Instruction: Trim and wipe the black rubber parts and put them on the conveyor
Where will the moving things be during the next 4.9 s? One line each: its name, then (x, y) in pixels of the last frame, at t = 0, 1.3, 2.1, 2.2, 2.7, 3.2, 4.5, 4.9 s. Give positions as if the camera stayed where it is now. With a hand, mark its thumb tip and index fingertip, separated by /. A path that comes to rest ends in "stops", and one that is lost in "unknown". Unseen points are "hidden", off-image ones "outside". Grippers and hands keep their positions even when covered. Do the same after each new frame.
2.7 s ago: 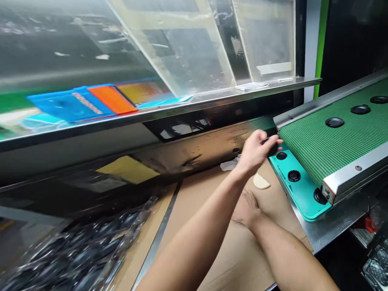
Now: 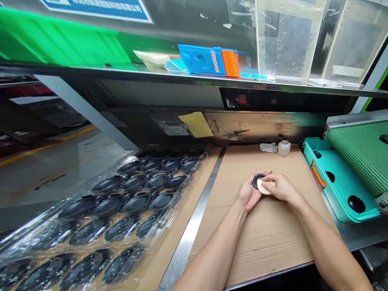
black oval rubber part: (258, 181) (250, 178) (262, 189) (264, 190) (264, 191) (265, 192) (251, 175) (250, 172)
cream half-round sponge: (264, 187) (292, 173) stops
trimming knife with white wrapped handle: hidden (270, 174) (270, 181) stops
left hand: (256, 173)/(265, 170) (244, 169)/(259, 171) (262, 171)/(270, 189) (264, 172)/(270, 189) (266, 174)/(272, 188) (267, 174)/(272, 190) (252, 166)/(255, 169) (263, 176)/(246, 163)
right hand: (264, 182)/(260, 180) (271, 176)/(270, 177) (268, 181)/(266, 184) (269, 182)/(267, 186) (269, 182)/(269, 187) (272, 184)/(269, 188) (272, 180)/(271, 182) (270, 182)/(269, 185)

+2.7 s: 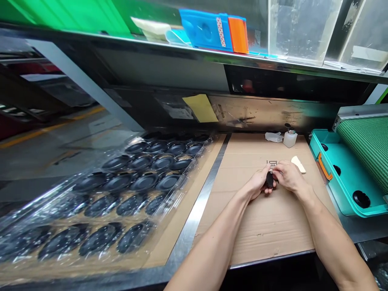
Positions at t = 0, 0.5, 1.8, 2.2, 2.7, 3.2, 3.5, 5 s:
black oval rubber part: (269, 179) (270, 180) (258, 163) (257, 161) (256, 160) (254, 170) (251, 178) hidden
left hand: (271, 162)/(277, 177) (273, 163)/(277, 179) (258, 154)/(260, 157) (268, 164)/(251, 150) (267, 162)/(255, 151) (261, 165)/(250, 159) (256, 183)/(255, 174) (297, 144)/(295, 145)
right hand: (274, 171)/(273, 176) (276, 173)/(274, 177) (277, 169)/(275, 171) (275, 171)/(273, 174) (275, 170)/(274, 173) (274, 171)/(274, 174) (274, 173)/(274, 175) (271, 178)/(272, 178)

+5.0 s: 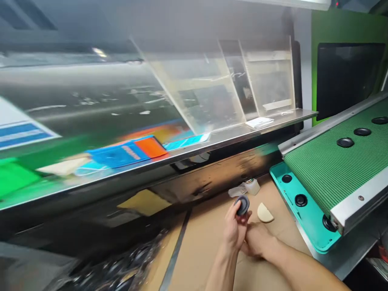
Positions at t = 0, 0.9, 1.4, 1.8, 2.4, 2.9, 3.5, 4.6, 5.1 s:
black oval rubber part: (242, 205) (232, 231) (233, 229) (233, 229) (235, 231) (235, 230) (232, 229) (239, 234) (242, 236)
cream half-round sponge: (264, 213) (231, 214) (233, 212) (232, 235) (236, 233) (237, 221) (256, 207) (261, 208) (261, 208)
trimming knife with white wrapped handle: hidden (205, 258) (205, 258) (205, 258) (205, 258) (205, 258) (205, 258) (215, 241) hidden
left hand: (243, 199)/(244, 200) (227, 223)/(231, 219) (228, 221)/(233, 219) (229, 221)/(237, 215) (229, 221)/(238, 216) (230, 221)/(236, 219) (224, 226)/(233, 215) (230, 221)/(246, 228) (235, 222)/(247, 235)
right hand: (238, 243)/(241, 241) (231, 230)/(228, 222) (233, 230)/(229, 222) (233, 232)/(232, 221) (235, 227)/(234, 230) (238, 219)/(238, 219) (256, 208)/(254, 206) (243, 225)/(242, 229) (245, 228)/(248, 232)

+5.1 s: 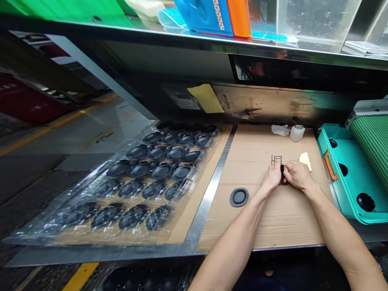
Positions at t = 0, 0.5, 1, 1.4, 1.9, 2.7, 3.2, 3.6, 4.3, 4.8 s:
black oval rubber part: (283, 172) (283, 175) (283, 175) (277, 168) (269, 162) (275, 163) (275, 162) (273, 158) (272, 157) (278, 161)
cream half-round sponge: (306, 160) (306, 160) (306, 160) (306, 160) (306, 160) (283, 160) (300, 154) stops
trimming knife with white wrapped handle: hidden hidden hidden (289, 168) (283, 170) (292, 176) (297, 180) stops
left hand: (280, 159)/(286, 174) (283, 162)/(286, 178) (282, 161)/(286, 177) (272, 158)/(281, 167) (264, 158)/(275, 156) (270, 156)/(279, 156) (269, 156)/(278, 155) (265, 153)/(275, 153) (266, 153)/(277, 152) (289, 164)/(269, 145)
right hand: (285, 168)/(285, 172) (287, 171)/(288, 176) (287, 170)/(287, 174) (289, 165)/(287, 168) (284, 168)/(283, 170) (282, 170)/(277, 164) (298, 159)/(296, 154) stops

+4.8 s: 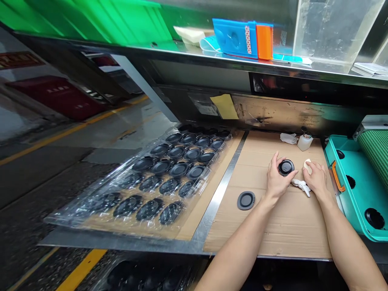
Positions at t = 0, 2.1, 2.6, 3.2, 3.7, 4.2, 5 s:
black oval rubber part: (286, 167) (264, 156) stops
black oval rubber part: hidden hidden (312, 162) (280, 171) stops
cream half-round sponge: (307, 165) hidden (308, 165) (286, 167) (283, 173) (294, 168) (289, 173)
left hand: (296, 171)/(278, 152) outside (319, 154)/(315, 153) (281, 163)/(289, 163) (280, 162)/(287, 163) (278, 161)/(287, 159) (282, 163)/(291, 163)

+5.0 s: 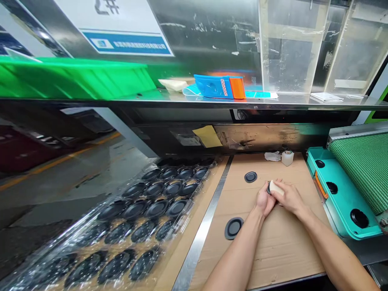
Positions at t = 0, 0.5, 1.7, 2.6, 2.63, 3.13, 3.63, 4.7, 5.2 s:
black oval rubber part: (270, 189) (272, 188) (265, 185) (278, 199) (278, 199) (278, 199) (278, 200) (268, 187) (276, 188)
cream half-round sponge: (275, 188) (277, 180) (295, 178) (295, 178) (295, 178) (295, 178) (295, 178) (289, 177) (292, 179)
trimming knife with white wrapped handle: hidden hidden (286, 188) hidden hidden hidden hidden (292, 197) (292, 197)
left hand: (268, 180)/(276, 179) (268, 181)/(275, 178) (256, 178)/(271, 178) (276, 179)/(283, 198) (276, 179)/(283, 198) (277, 180)/(284, 199) (279, 181)/(284, 199) (262, 176)/(277, 178) (288, 191)/(271, 172)
right hand: (276, 191)/(274, 180) (273, 187)/(276, 178) (285, 186)/(283, 190) (281, 190)/(282, 194) (281, 190)/(282, 195) (281, 192)/(283, 198) (281, 192)/(283, 197) (291, 177)/(290, 185) (290, 182)/(290, 176)

